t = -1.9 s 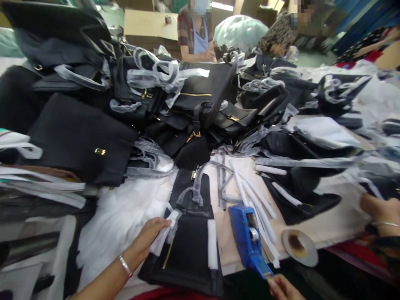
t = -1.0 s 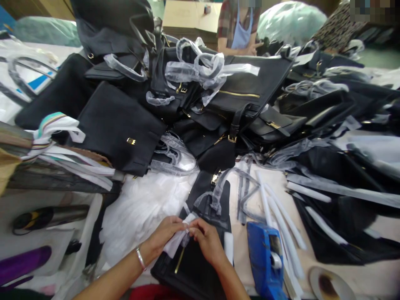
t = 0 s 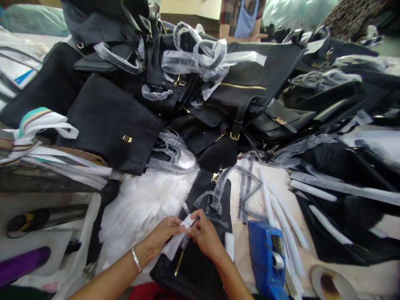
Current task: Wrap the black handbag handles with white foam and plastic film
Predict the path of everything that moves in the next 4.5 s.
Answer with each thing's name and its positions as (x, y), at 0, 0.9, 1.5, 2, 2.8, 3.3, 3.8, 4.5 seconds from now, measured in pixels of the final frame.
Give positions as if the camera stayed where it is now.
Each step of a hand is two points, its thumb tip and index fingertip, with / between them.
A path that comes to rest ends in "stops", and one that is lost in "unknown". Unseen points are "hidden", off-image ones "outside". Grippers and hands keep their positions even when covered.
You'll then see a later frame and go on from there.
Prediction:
rolled bag strap with white foam wrap: (180, 235) (180, 235) (179, 235) (179, 235) (179, 238) (180, 239) (180, 243) (191, 220)
left hand: (188, 229)/(184, 228) (188, 225)/(185, 230) (188, 224)/(187, 231) (187, 222)/(192, 231) (186, 226)/(189, 236) (185, 230)/(187, 241) (177, 226)/(179, 226) (189, 229)/(186, 218)
right hand: (190, 232)/(192, 220) (189, 229)/(194, 220) (188, 227)/(193, 220) (187, 227)/(192, 220) (189, 228)/(197, 214) (184, 233)/(196, 213) (243, 248)/(237, 239) (258, 195)/(263, 196)

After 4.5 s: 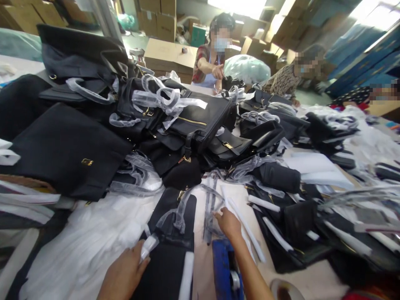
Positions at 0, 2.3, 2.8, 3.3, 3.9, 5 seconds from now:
rolled bag strap with white foam wrap: (148, 247) outside outside hidden hidden hidden
left hand: (144, 257)/(144, 245) outside/(172, 298) outside/(222, 281) unknown

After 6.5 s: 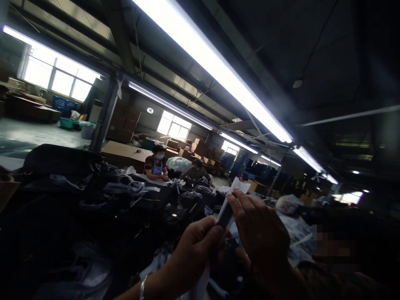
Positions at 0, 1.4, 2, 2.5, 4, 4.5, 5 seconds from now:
long black strap in plastic film: (225, 215) (235, 239) (241, 242) (251, 244) (236, 238) (226, 245) (233, 246)
left hand: (223, 225)/(227, 239) (233, 246)/(228, 216) (238, 244)/(243, 247) (241, 247)/(246, 247) (247, 253)/(247, 251) (233, 244)/(233, 250) (239, 259)/(241, 248)
right hand: (239, 212)/(230, 195) (241, 237)/(237, 228) (257, 254)/(245, 237) (265, 252)/(265, 243) (248, 260)/(240, 247) (238, 253)/(233, 244) (243, 255)/(247, 240)

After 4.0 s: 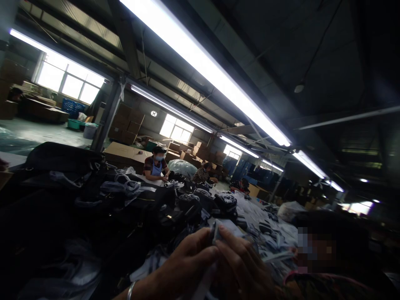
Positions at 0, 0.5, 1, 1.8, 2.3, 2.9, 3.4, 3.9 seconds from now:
long black strap in plastic film: (216, 235) (207, 243) (215, 244) (218, 243) (218, 243) (205, 245) (208, 244) (200, 246)
left hand: (223, 249)/(225, 248) (214, 242)/(215, 249) (218, 257)/(223, 247) (215, 254)/(220, 259) (223, 260)/(230, 262) (207, 241)/(211, 252) (197, 252)/(212, 234) (202, 238)/(209, 248)
right hand: (227, 258)/(219, 244) (218, 250)/(215, 242) (223, 254)/(230, 239) (221, 249)/(221, 249) (223, 250)/(216, 243) (209, 258)/(204, 248) (215, 247)/(205, 238) (205, 249)/(203, 231)

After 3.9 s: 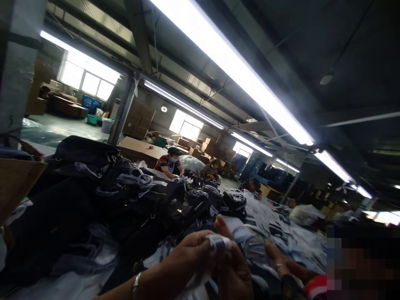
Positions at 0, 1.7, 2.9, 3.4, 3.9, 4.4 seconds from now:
long black strap in plastic film: (217, 246) (200, 274) (188, 297) (181, 295) (179, 295) outside
left hand: (220, 238)/(227, 249) (198, 279)/(203, 284) outside outside (169, 297)/(179, 296) outside
right hand: (222, 249)/(219, 230) (205, 284)/(197, 277) outside outside outside outside

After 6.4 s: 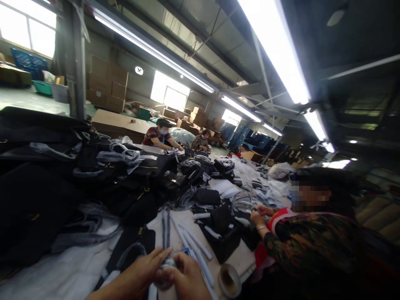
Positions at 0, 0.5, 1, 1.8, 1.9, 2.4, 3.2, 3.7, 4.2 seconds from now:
long black strap in plastic film: (166, 268) (162, 269) (162, 268) (160, 256) (159, 254) (156, 243) (155, 240) (155, 244) (151, 249)
left hand: (157, 275)/(173, 250) (158, 265)/(166, 262) (154, 270)/(165, 255) (155, 257)/(164, 250) (155, 253)/(164, 249) (154, 241)/(162, 234) (152, 240)/(159, 237) (151, 244)/(155, 244) (148, 249)/(149, 252)

